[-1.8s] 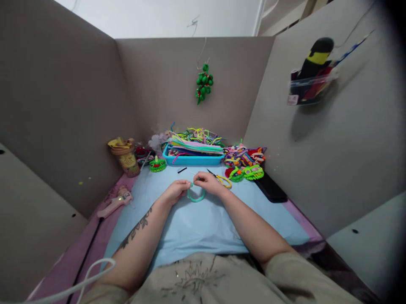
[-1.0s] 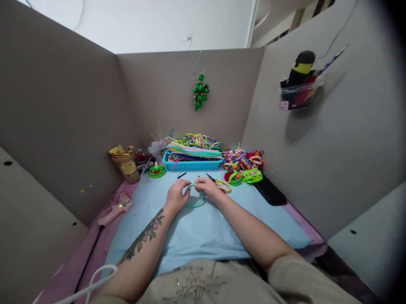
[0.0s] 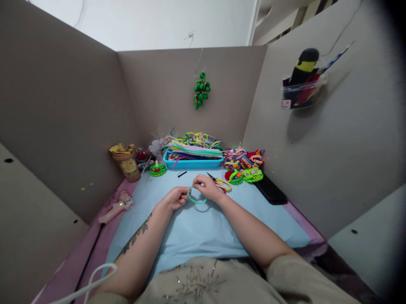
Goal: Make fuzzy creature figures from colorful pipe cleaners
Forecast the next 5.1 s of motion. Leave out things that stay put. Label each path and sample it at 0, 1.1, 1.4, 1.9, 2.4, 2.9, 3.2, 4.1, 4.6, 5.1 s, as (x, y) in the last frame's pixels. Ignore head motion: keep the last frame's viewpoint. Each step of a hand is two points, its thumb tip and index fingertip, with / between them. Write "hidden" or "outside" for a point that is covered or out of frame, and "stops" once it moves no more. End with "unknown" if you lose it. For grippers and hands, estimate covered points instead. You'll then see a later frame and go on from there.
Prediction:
teal pipe cleaner ring: (197, 195) (196, 197) (196, 197) (192, 186) (192, 185) (196, 195) stops
left hand: (192, 190)/(188, 193) (192, 185)/(190, 189) (194, 188)/(191, 191) (186, 180)/(186, 182) (186, 178)/(188, 182) (192, 184)/(190, 189) (193, 185)/(191, 190) (192, 188)/(192, 191) (191, 186)/(189, 190) (194, 189)/(192, 193)

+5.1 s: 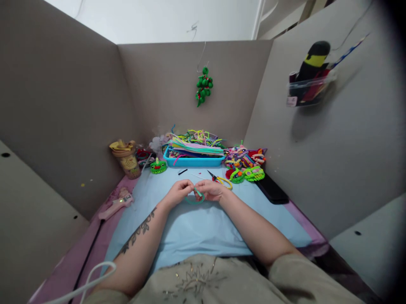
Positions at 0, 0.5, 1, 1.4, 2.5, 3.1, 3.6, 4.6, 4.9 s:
right hand: (196, 190)/(196, 192) (194, 184)/(193, 187) (195, 180)/(193, 188) (195, 189)/(196, 194) (195, 184)/(196, 187) stops

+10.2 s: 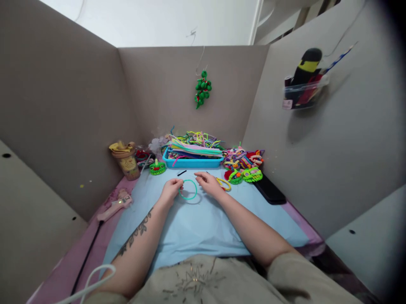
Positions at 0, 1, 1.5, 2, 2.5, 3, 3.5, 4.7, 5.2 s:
teal pipe cleaner ring: (188, 189) (193, 196) (194, 197) (193, 192) (195, 193) (193, 190) (190, 181) (193, 189) (191, 183)
right hand: (196, 179)/(193, 176) (193, 184)/(191, 184) (192, 186)/(191, 186) (194, 183)/(192, 179) (194, 182)/(194, 185) (195, 181)/(193, 180) (195, 178)/(197, 181) (195, 180)/(198, 184) (197, 177)/(194, 180)

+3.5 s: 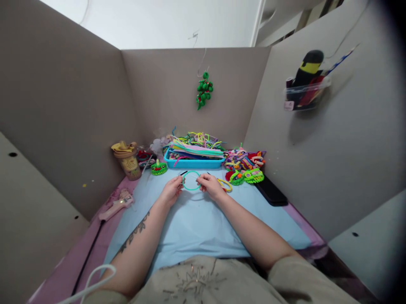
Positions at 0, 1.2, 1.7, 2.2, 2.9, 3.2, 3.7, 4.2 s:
teal pipe cleaner ring: (191, 182) (194, 189) (192, 184) (192, 180) (188, 191) stops
left hand: (185, 177)/(185, 180) (188, 182)/(188, 187) (186, 179)/(186, 184) (189, 180)/(189, 183) (180, 181)/(181, 178) (182, 189)/(183, 183) (188, 194)/(185, 184) (178, 186)/(180, 184)
right hand: (197, 178)/(198, 182) (197, 181)/(199, 185) (198, 177)/(195, 181) (198, 179)/(200, 180) (197, 186)/(196, 185) (195, 191)/(193, 185) (191, 196)/(191, 185) (195, 189)/(193, 184)

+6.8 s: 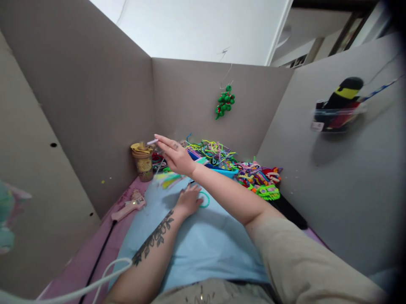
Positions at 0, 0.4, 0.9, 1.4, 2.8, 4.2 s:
bundle of pastel pipe cleaners: (178, 171) (162, 202) (161, 205) (178, 171) (214, 162) (214, 162)
lilac pipe cleaner: (159, 141) (193, 144) (171, 181) (183, 165) (226, 188) (200, 188)
left hand: (200, 201)/(203, 190) (196, 188)/(195, 185) (205, 204)/(206, 197) (205, 200)/(206, 192) (200, 200)/(200, 200) (187, 180)/(184, 182)
right hand: (165, 153)/(155, 140) (204, 147)/(196, 137) (178, 194)/(168, 186) (188, 168)/(185, 167) (222, 181)/(222, 178) (215, 188)/(215, 183)

